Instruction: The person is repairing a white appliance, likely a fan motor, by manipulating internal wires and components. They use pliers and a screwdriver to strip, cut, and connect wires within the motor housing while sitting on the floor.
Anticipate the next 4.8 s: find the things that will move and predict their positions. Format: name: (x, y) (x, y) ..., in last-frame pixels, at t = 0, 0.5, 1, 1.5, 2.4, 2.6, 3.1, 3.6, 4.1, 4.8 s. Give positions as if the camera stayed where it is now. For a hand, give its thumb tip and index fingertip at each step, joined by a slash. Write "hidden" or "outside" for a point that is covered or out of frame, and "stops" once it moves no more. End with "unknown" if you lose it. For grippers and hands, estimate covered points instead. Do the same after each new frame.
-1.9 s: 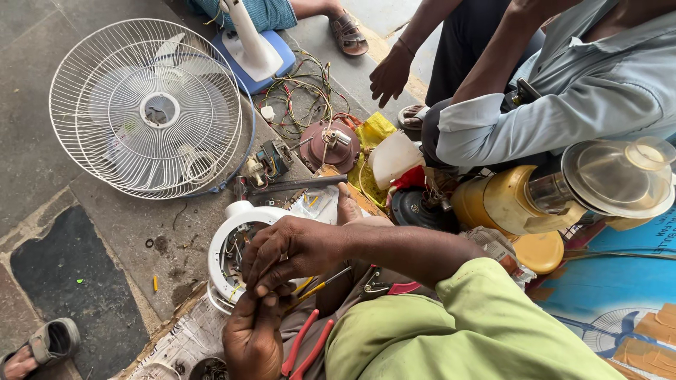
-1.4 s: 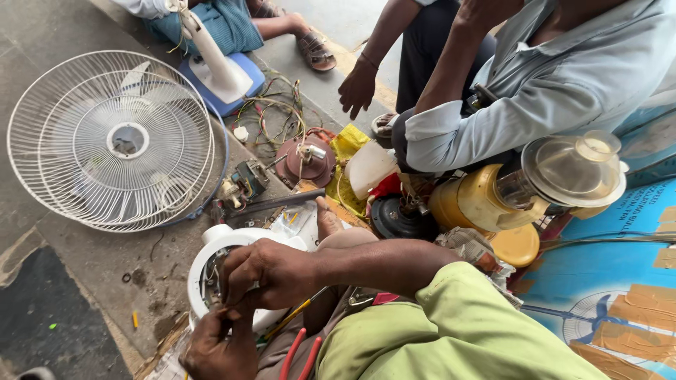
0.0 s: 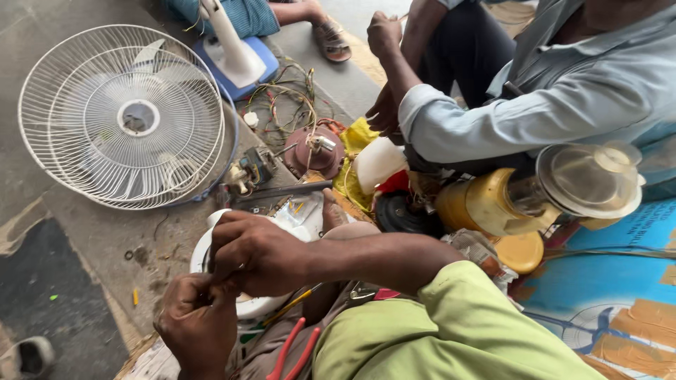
yellow wire: hidden (283, 298) (294, 337) hidden hidden (291, 349) (220, 288) (187, 351) (191, 314) (206, 366)
left hand: (225, 283)/(211, 288) (202, 289)/(194, 280) (219, 286)/(215, 277) (239, 271)/(228, 272) (243, 273)/(230, 272) (234, 285)/(240, 264) (223, 291)/(220, 288) (189, 335)/(186, 334) (194, 304)/(192, 310) (201, 299)/(199, 306)
right hand: (223, 290)/(221, 283) (211, 296)/(212, 288) (219, 301)/(221, 289) (239, 277)/(229, 271) (231, 271)/(232, 262) (239, 261)/(244, 245) (248, 248)/(240, 225) (220, 312)/(217, 305) (221, 287)/(220, 281) (225, 289)/(228, 286)

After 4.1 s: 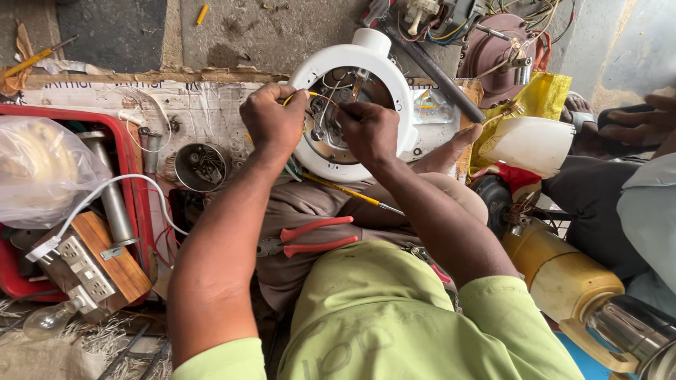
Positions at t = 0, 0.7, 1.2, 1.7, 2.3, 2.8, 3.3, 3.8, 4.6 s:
white round appliance housing: (351, 108) (351, 108) (351, 108) (351, 108) (351, 108) (351, 108) (370, 125) (364, 118) (364, 95)
yellow wire: (290, 98) (254, 150) (257, 161) (270, 168) (291, 178) (304, 190) (311, 188) (337, 195) (362, 182)
left hand: (302, 93)/(293, 93) (308, 94)/(300, 97) (308, 103)/(305, 107) (327, 126)/(331, 117) (349, 140)/(351, 145) (366, 154)/(370, 157) (337, 123)/(323, 101) (327, 129)/(317, 128) (315, 103)/(308, 90)
right hand: (339, 112)/(340, 104) (333, 114)/(335, 114) (334, 117)/(334, 115) (334, 118)/(332, 114) (331, 99)/(335, 98) (345, 113)/(351, 115) (344, 133)/(346, 126) (351, 133)/(348, 133) (346, 118)/(348, 119)

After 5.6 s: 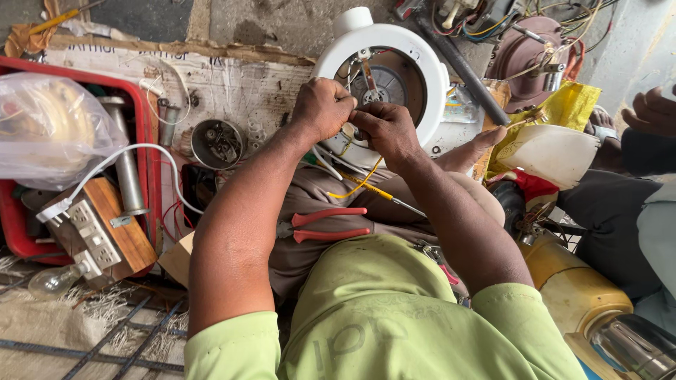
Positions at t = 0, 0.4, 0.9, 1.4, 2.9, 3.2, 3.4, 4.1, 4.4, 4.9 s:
yellow wire: (368, 177) (386, 177) (375, 183) (379, 202) (382, 185) (370, 206) (381, 198) (351, 195) (349, 193) (346, 179)
left hand: (353, 101)/(348, 102) (344, 103)/(344, 106) (348, 102)/(343, 106) (380, 118)/(375, 107) (340, 108)/(341, 104) (350, 125)/(345, 131) (377, 116)/(369, 112) (345, 116)/(334, 123) (343, 119)/(334, 123) (352, 126)/(336, 120)
right hand: (354, 114)/(352, 121) (366, 112)/(369, 112) (355, 126)/(355, 120) (368, 134)/(369, 122) (375, 123)/(372, 125) (364, 147)/(370, 135) (387, 132)/(387, 119) (360, 132)/(358, 122) (361, 130)/(362, 119) (363, 120)/(366, 109)

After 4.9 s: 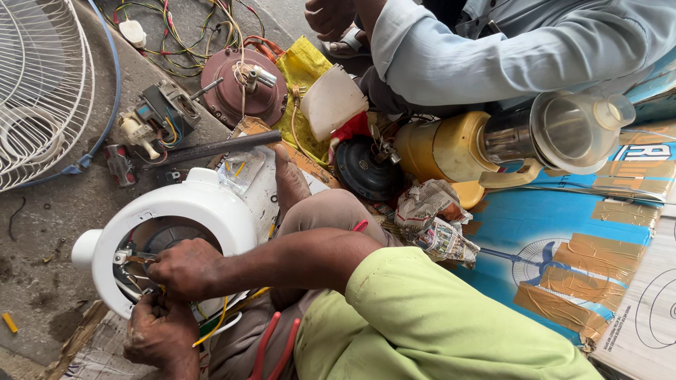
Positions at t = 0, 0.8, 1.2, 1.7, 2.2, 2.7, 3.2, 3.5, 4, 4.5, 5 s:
yellow wire: (223, 315) (205, 243) (262, 253) (244, 254) (245, 244) (141, 211) (140, 205) (136, 204) (142, 206) (131, 214) (178, 210)
left hand: (174, 289)/(161, 302) (167, 283)/(152, 296) (177, 281)/(161, 282) (186, 264)/(192, 274) (145, 289)/(126, 285) (140, 276)/(129, 275) (138, 276)/(128, 274) (135, 275)/(127, 273) (152, 289)/(145, 289) (147, 289)/(139, 290) (177, 283)/(166, 288)
right hand: (165, 287)/(159, 277) (151, 288)/(143, 285) (163, 264)/(156, 265) (140, 267)/(132, 273) (139, 272)/(129, 274) (170, 291)/(167, 289) (166, 288)/(164, 284) (168, 282)/(168, 277) (166, 275)/(163, 274) (166, 268)/(151, 273) (168, 270)/(181, 267)

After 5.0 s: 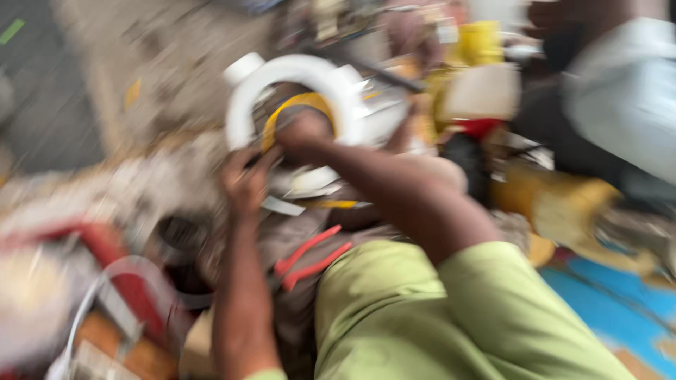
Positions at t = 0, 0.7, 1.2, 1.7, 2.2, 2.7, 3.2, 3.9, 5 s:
white round appliance housing: (296, 121) (310, 108) (309, 120) (259, 133) (268, 150) (241, 126) (234, 131) (262, 134) (264, 130)
yellow wire: (298, 100) (295, 95) (268, 94) (304, 187) stops
red-handled combination pliers: (304, 262) (304, 262) (304, 262) (304, 262) (304, 262) (277, 287) (353, 222) (316, 221) (330, 208)
left hand: (275, 152)/(263, 149) (299, 170)/(266, 149) (308, 180)/(275, 154) (238, 171)/(224, 175) (238, 178)/(231, 171) (214, 184)/(204, 173) (222, 187)/(189, 180) (258, 190)/(198, 190) (259, 181)/(204, 174)
right hand: (270, 138)/(278, 144) (278, 122)/(287, 123) (267, 136)/(267, 136) (397, 203)/(395, 201) (333, 257)/(314, 240) (297, 297)/(297, 280) (389, 263)/(383, 248) (348, 251)/(339, 239) (351, 255)/(347, 239)

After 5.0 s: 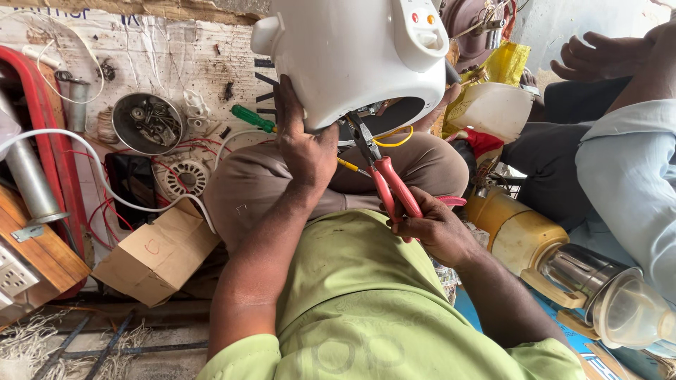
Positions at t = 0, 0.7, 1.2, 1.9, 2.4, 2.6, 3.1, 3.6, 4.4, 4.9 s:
red-handled combination pliers: (383, 174) (374, 164) (376, 165) (395, 137) (382, 198) (369, 191) (364, 170) (368, 168) (365, 164) (390, 152)
left hand: (331, 113)/(285, 75) (330, 105)/(279, 63) (328, 108)/(279, 60) (338, 104)/(289, 48) (328, 102)/(281, 47) (326, 102)/(281, 48) (319, 107)/(272, 51) (322, 105)/(277, 49) (318, 105)/(271, 48) (334, 107)/(288, 51)
right hand: (396, 229)/(394, 213) (383, 232)/(375, 215) (389, 236)/(374, 214) (424, 188)/(420, 172) (427, 256)/(385, 224) (417, 252)/(373, 216) (404, 233)/(362, 199) (410, 230)/(373, 200) (401, 215)/(388, 201) (429, 205)/(412, 197)

